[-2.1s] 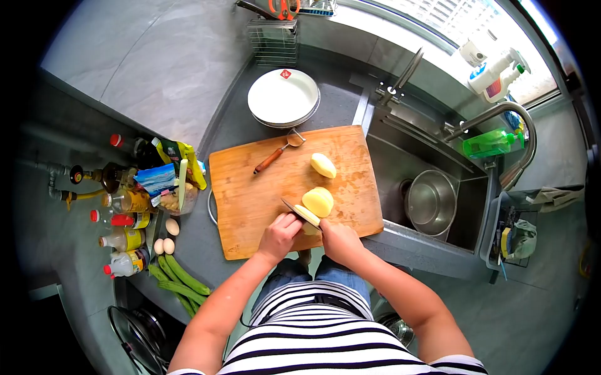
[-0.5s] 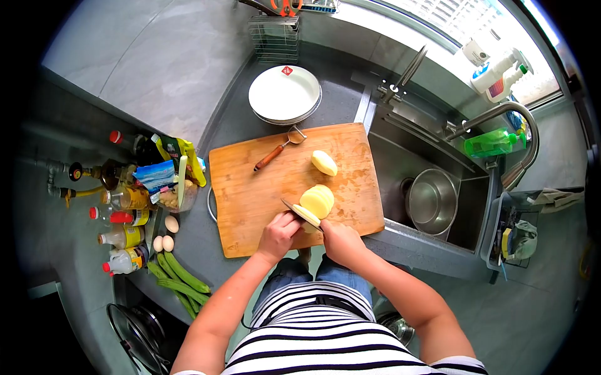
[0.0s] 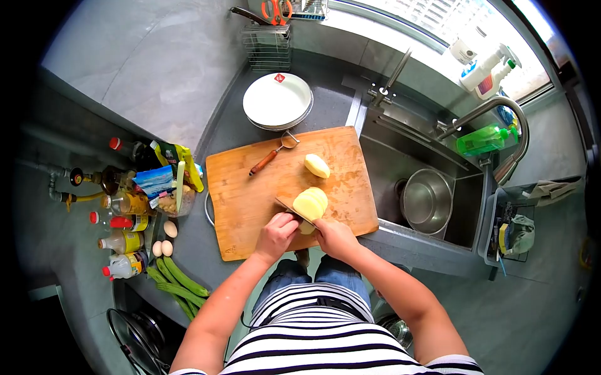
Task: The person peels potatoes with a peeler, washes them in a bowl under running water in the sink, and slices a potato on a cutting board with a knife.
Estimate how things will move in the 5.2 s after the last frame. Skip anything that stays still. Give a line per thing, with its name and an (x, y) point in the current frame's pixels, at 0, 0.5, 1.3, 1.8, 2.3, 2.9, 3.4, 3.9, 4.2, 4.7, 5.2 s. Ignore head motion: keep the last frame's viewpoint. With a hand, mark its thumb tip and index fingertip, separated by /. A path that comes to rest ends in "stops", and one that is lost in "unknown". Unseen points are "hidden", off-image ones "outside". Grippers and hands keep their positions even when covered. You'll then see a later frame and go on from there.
kitchen knife: (295, 212) (296, 211) (293, 208) (313, 228) (312, 228) (299, 222) (291, 212) (290, 212) (293, 214) (293, 212) (294, 208)
left hand: (298, 232)/(298, 225) (298, 231)/(297, 227) (298, 232)/(299, 224) (299, 232)/(299, 224) (298, 230)/(300, 222) (297, 231)/(297, 225) (294, 229)/(287, 218) (295, 222)/(288, 227) stops
right hand: (319, 234)/(316, 224) (318, 234)/(319, 229) (318, 228)/(316, 225) (341, 251)/(337, 239) (341, 253)/(340, 244) (326, 242)/(325, 235) (315, 233)/(314, 224) (313, 235)/(314, 230) (314, 236)/(315, 231) (315, 233)/(313, 227) (315, 227)/(313, 226)

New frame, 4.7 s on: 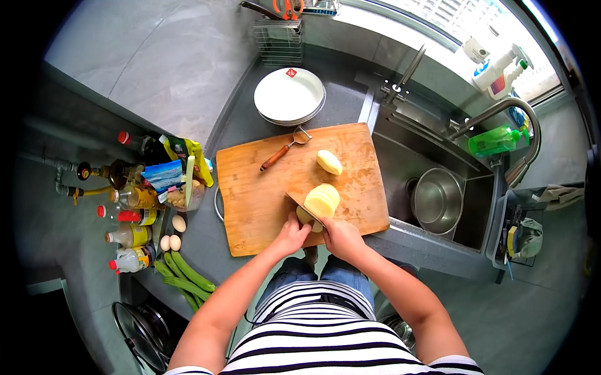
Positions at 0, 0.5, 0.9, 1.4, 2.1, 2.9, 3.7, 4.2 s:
kitchen knife: (304, 208) (305, 205) (317, 224) (315, 223) (316, 223) (305, 212) (297, 208) (310, 225)
left hand: (311, 221)/(298, 219) (313, 220)/(300, 219) (313, 222)/(305, 222) (310, 217)/(306, 228) (307, 217)/(308, 226) (309, 215)/(302, 222) (303, 216)/(296, 220) (306, 216)/(305, 225)
right hand: (326, 231)/(324, 224) (326, 225)/(324, 223) (341, 246)/(335, 233) (340, 249)/(337, 233) (340, 250)/(337, 235) (329, 235)/(330, 230) (320, 230)/(319, 223) (336, 253)/(335, 240)

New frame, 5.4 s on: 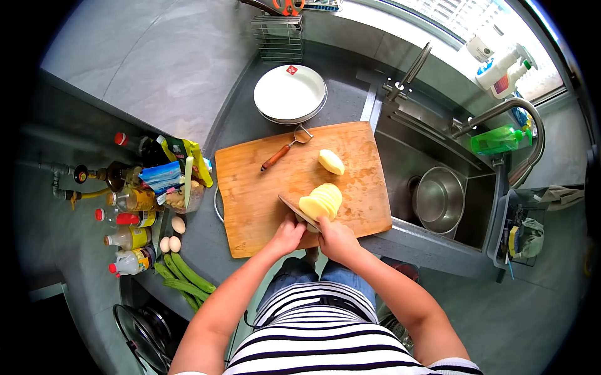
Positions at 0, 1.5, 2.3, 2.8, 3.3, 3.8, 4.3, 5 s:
kitchen knife: (299, 211) (308, 223) (298, 213) (301, 217) (313, 233) (314, 231) (302, 220) (298, 213)
left hand: (303, 221)/(297, 220) (304, 216)/(300, 224) (302, 224)/(301, 231) stops
right hand: (322, 233)/(321, 222) (332, 248)/(333, 241) (321, 237)/(319, 227) (324, 242)/(319, 228) (337, 259)/(333, 244) (337, 258)/(333, 244) (324, 244)/(322, 235) (321, 236)/(319, 228)

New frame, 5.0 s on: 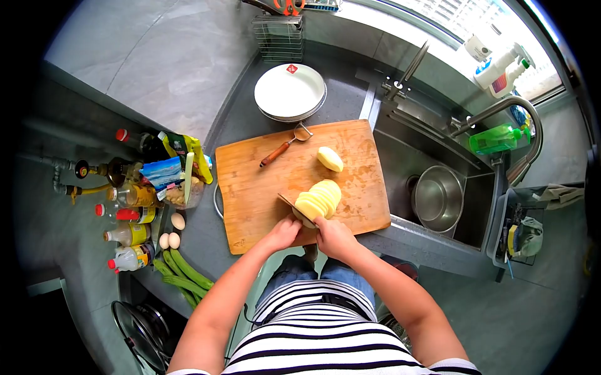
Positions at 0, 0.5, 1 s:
kitchen knife: (297, 209) (300, 211) (309, 223)
right hand: (320, 232)/(317, 224) (322, 237)/(320, 229) (333, 247)/(328, 235)

